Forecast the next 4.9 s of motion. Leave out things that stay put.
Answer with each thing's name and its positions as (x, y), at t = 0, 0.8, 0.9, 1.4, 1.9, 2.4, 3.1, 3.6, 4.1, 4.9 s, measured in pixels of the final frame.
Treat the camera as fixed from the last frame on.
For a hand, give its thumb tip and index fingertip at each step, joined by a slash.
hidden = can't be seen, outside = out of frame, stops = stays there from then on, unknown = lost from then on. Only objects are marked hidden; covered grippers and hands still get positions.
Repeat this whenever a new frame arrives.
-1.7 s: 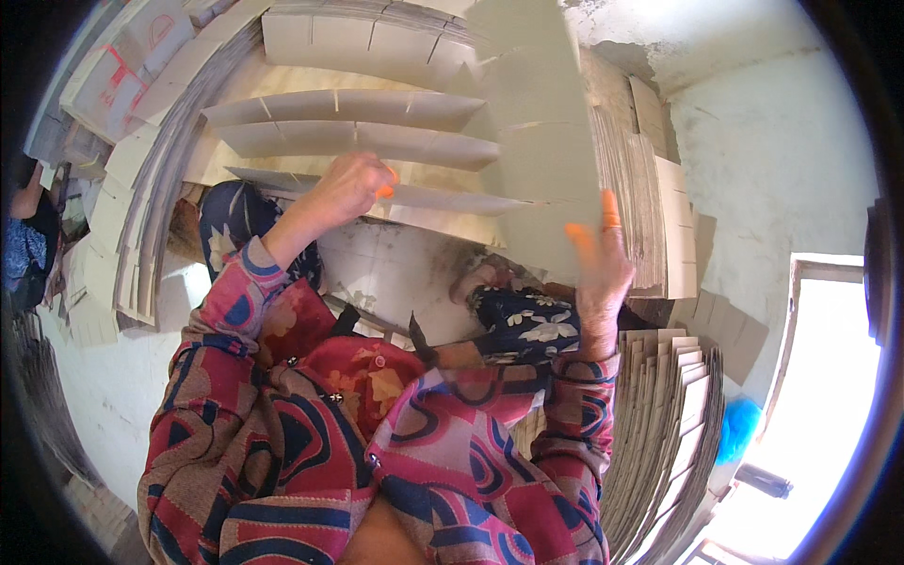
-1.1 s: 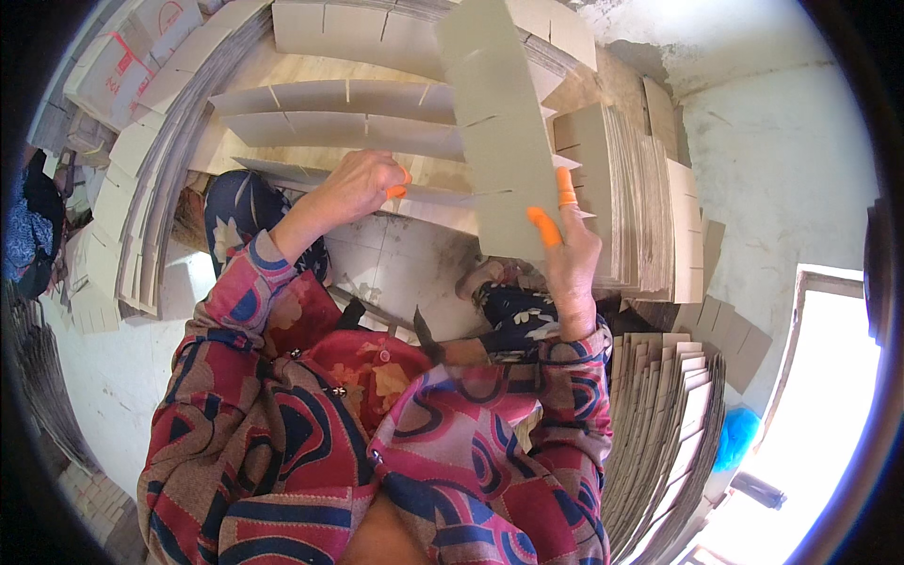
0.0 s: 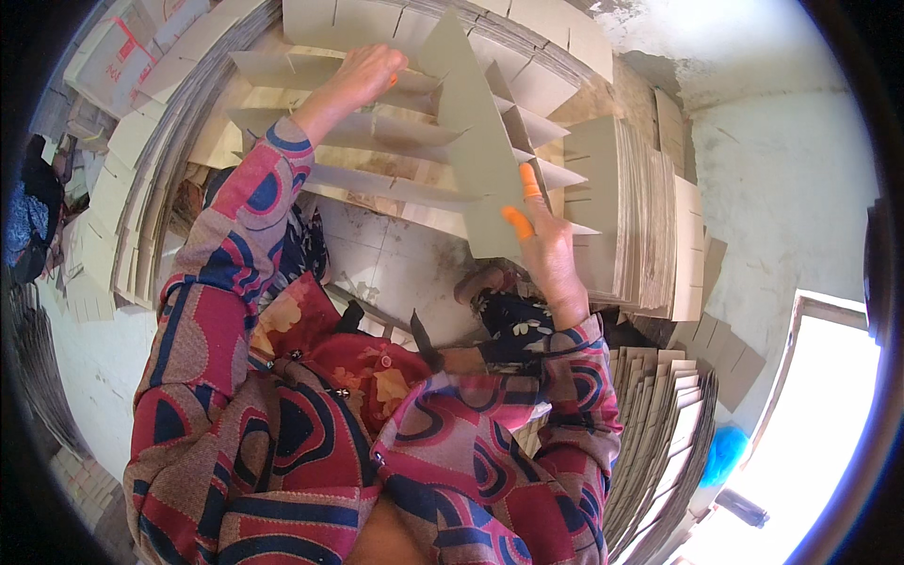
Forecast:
cardboard divider grid: (395, 136) (418, 144) (418, 144) (418, 144) (403, 140) (367, 130) (402, 128) (416, 140) (420, 143) (457, 122)
short slotted cardboard strip: (475, 141) (458, 162) stops
short slotted cardboard strip: hidden (589, 198) (589, 198) (593, 195) (613, 125) (424, 110) (387, 121) (357, 93) stops
short slotted cardboard strip: hidden hidden hidden hidden hidden hidden hidden (589, 160) (596, 197) (340, 85)
left hand: (386, 73)/(385, 73) (349, 128)/(350, 94) (347, 144)/(349, 112) (346, 159)/(342, 136) (357, 184)/(352, 154) (356, 176)/(357, 166) (360, 169)/(361, 163) (353, 186)/(358, 146) (301, 162)/(294, 125) (298, 158)/(296, 143)
right hand: (510, 216)/(524, 173) (608, 236)/(624, 231) (608, 239)/(622, 234) (617, 235)/(626, 231) (626, 184)/(645, 173) (460, 145)/(479, 97) (404, 148)/(409, 131) (590, 183)/(591, 170) (614, 240)/(630, 237) (370, 125)/(391, 67)

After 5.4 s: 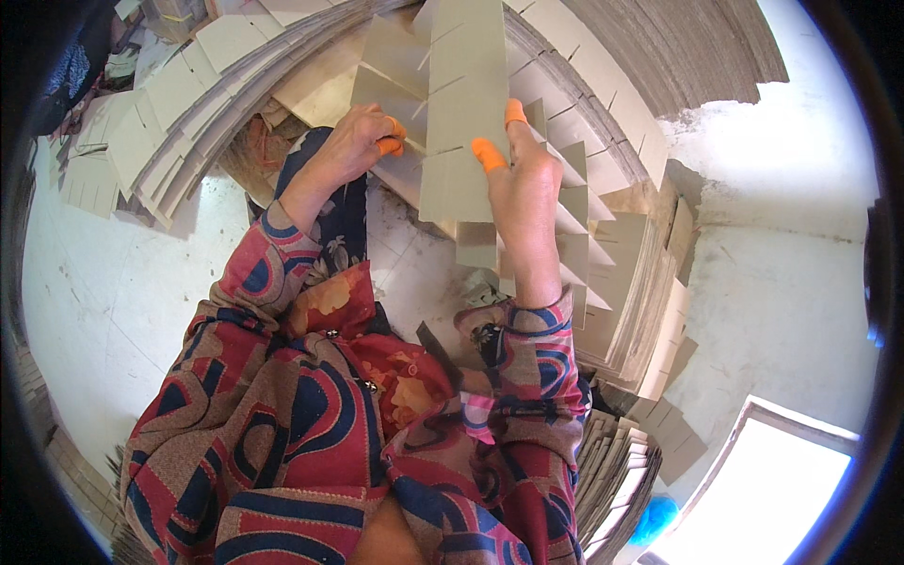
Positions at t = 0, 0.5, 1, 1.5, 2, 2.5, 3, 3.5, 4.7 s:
cardboard divider grid: (544, 184) (533, 156) (521, 138) (499, 141) (497, 142) (496, 145) (498, 147) (493, 150) (478, 188)
short slotted cardboard strip: (463, 113) (464, 104) (453, 100) (434, 101) (437, 102) (435, 105) (439, 108) (428, 126) hidden
left hand: (398, 148)/(401, 138) (399, 151)/(401, 139) (403, 150)/(403, 143) (404, 146)/(409, 136) (403, 145)/(408, 135) (402, 146)/(408, 136) (407, 112)/(407, 85) (385, 91)/(396, 84) (441, 124)/(461, 119)
right hand: (479, 145)/(510, 104) (474, 150)/(505, 111) (469, 149)/(492, 109) (442, 146)/(462, 106) (440, 155)/(455, 132) (432, 168)/(460, 114) (437, 175)/(465, 117) (431, 177)/(450, 125) (492, 225)/(502, 214)

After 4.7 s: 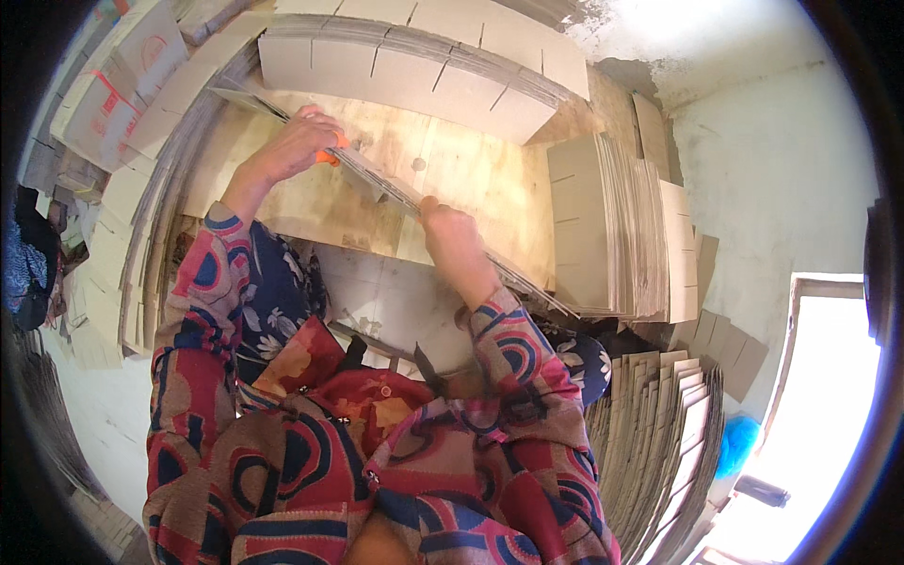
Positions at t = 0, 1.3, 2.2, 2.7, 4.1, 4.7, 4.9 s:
cardboard divider grid: (398, 195) (158, 131) hidden hidden hidden hidden hidden
short slotted cardboard strip: (579, 223) (583, 213) (621, 144) (645, 134) (629, 132) (610, 129) (608, 127)
long slotted cardboard strip: hidden (429, 17) (429, 17) (435, 17) (417, 175) (433, 175) (432, 175)
left hand: (327, 157)/(342, 143) (197, 170)/(178, 151) (477, 97)/(479, 71) (483, 54)/(495, 43) (490, 215)/(506, 196) (466, 47)/(471, 33) (471, 52)/(474, 45)
right hand: (424, 224)/(429, 208) (609, 242)/(623, 243) (627, 190)/(640, 189) (633, 186)/(643, 179) (572, 205)/(575, 179) (549, 199)/(550, 183) (540, 204)/(546, 185)

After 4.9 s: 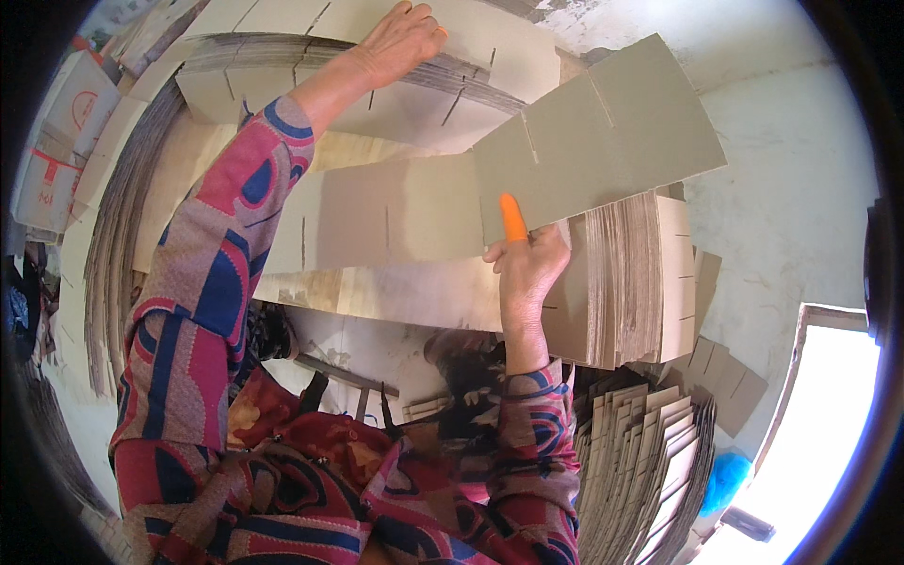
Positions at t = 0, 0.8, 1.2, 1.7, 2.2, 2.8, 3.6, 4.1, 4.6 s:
short slotted cardboard strip: (596, 138) (599, 137) (592, 152) (586, 156) (581, 151) (577, 149) (573, 147) (487, 192) (466, 231)
long slotted cardboard strip: (370, 215) (368, 224) (365, 257) hidden hidden hidden (348, 295) (335, 275) (347, 261)
long slotted cardboard strip: (370, 23) (353, 101) (355, 158) (379, 211) (380, 209) (381, 220) (333, 265) (324, 241) (298, 253)
long slotted cardboard strip: hidden (371, 14) (371, 14) (371, 14) (367, 22) (380, 42) (301, 150) (287, 157) (325, 166)
left hand: (421, 52)/(424, 43) (433, 140)/(474, 113) (438, 207)/(457, 183) (454, 65)/(438, 28) (417, 49)/(420, 37) (452, 77)/(469, 64) (442, 188)/(475, 159) (414, 149)/(389, 134) (324, 161)/(329, 141)
right hand: (505, 242)/(512, 219) (502, 242)/(507, 224) (547, 212)/(555, 208) (537, 233)/(549, 213) (536, 223)/(541, 212) (529, 221)/(542, 220) (537, 247)/(545, 227) (499, 182)/(504, 166) (546, 196)/(556, 179)

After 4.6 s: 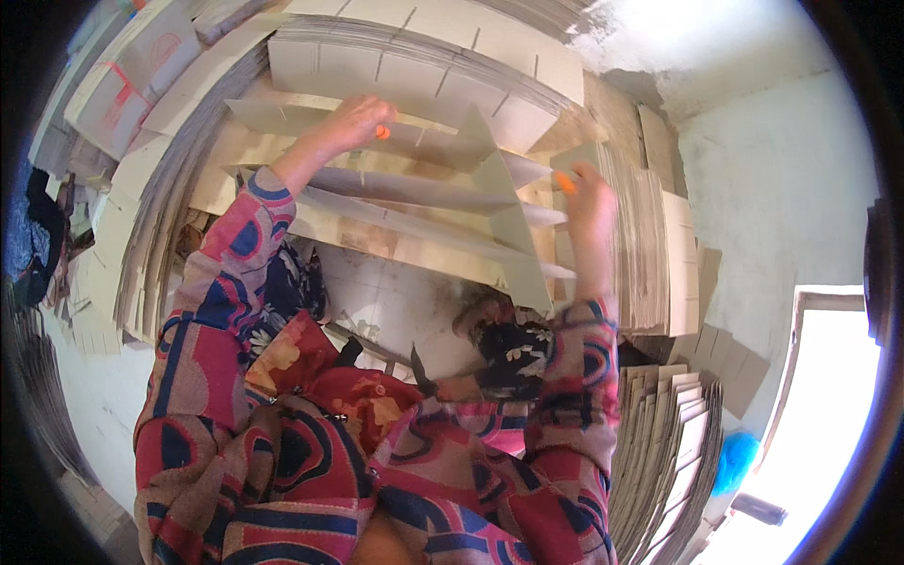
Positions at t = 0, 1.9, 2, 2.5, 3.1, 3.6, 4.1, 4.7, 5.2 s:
long slotted cardboard strip: (395, 226) (381, 242) (381, 243) (383, 241) (379, 234) stops
long slotted cardboard strip: (395, 189) (395, 189) (395, 189) (395, 189) (368, 189) (373, 181) stops
long slotted cardboard strip: (395, 136) (360, 157) (360, 157) (360, 157) (360, 157) (364, 133) (359, 126) (363, 126) (379, 148)
short slotted cardboard strip: (572, 212) (506, 193) (500, 194) (482, 195) (471, 191) (467, 186) (446, 188) (442, 190) (447, 196)
left hand: (386, 137)/(392, 121) (402, 241)/(410, 234) (401, 241)/(409, 236) (405, 246)/(413, 240) (397, 185)/(401, 170) (381, 116)/(377, 115) (380, 114)/(378, 115) (382, 116)/(387, 108) (402, 230)/(402, 226)
right hand: (570, 178)/(579, 166) (548, 243)/(563, 247) (543, 243)/(558, 244) (524, 230)/(541, 198) (509, 226)/(522, 199) (506, 226)/(519, 215) (485, 224)/(486, 197) (464, 204)/(472, 188) (489, 253)/(491, 209)

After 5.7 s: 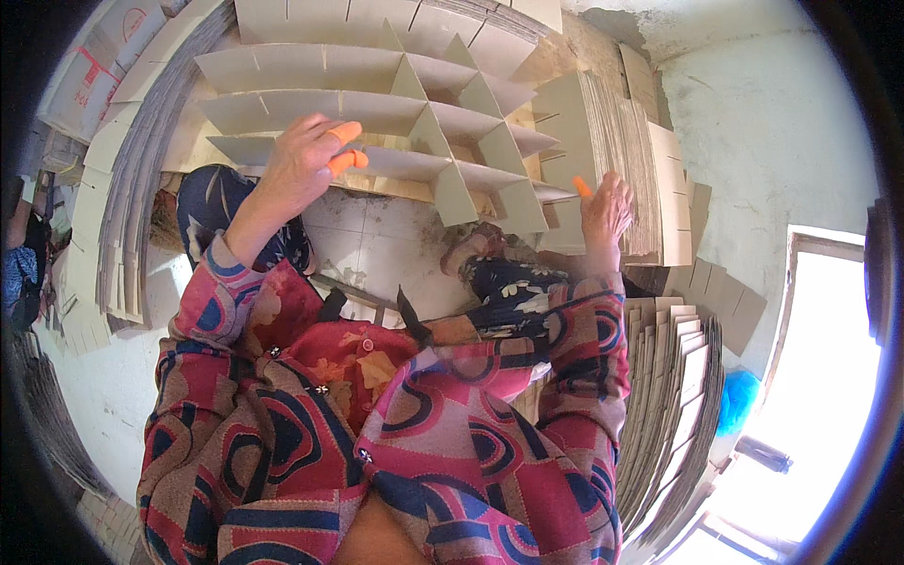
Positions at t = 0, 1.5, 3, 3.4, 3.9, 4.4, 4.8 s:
long slotted cardboard strip: (384, 165) (342, 167) (378, 164) (371, 166) (371, 166) (302, 166) (288, 168)
short slotted cardboard strip: (565, 155) (386, 86) (354, 124) (354, 124) (354, 124) hidden hidden
short slotted cardboard strip: hidden hidden (554, 107) (569, 153) (631, 56) (306, 70) (273, 80)
left hand: (357, 159)/(355, 132) (318, 155)/(320, 146) (325, 157)/(325, 136) (316, 156)/(316, 131) (270, 150)/(261, 124) (274, 153)/(269, 139) (280, 147)/(275, 138)
right hand: (590, 178)/(606, 176) (419, 105)/(434, 71) (543, 131)/(539, 110) (588, 190)/(605, 190) (615, 139)/(636, 125) (348, 94)/(361, 32) (313, 96)/(314, 42)

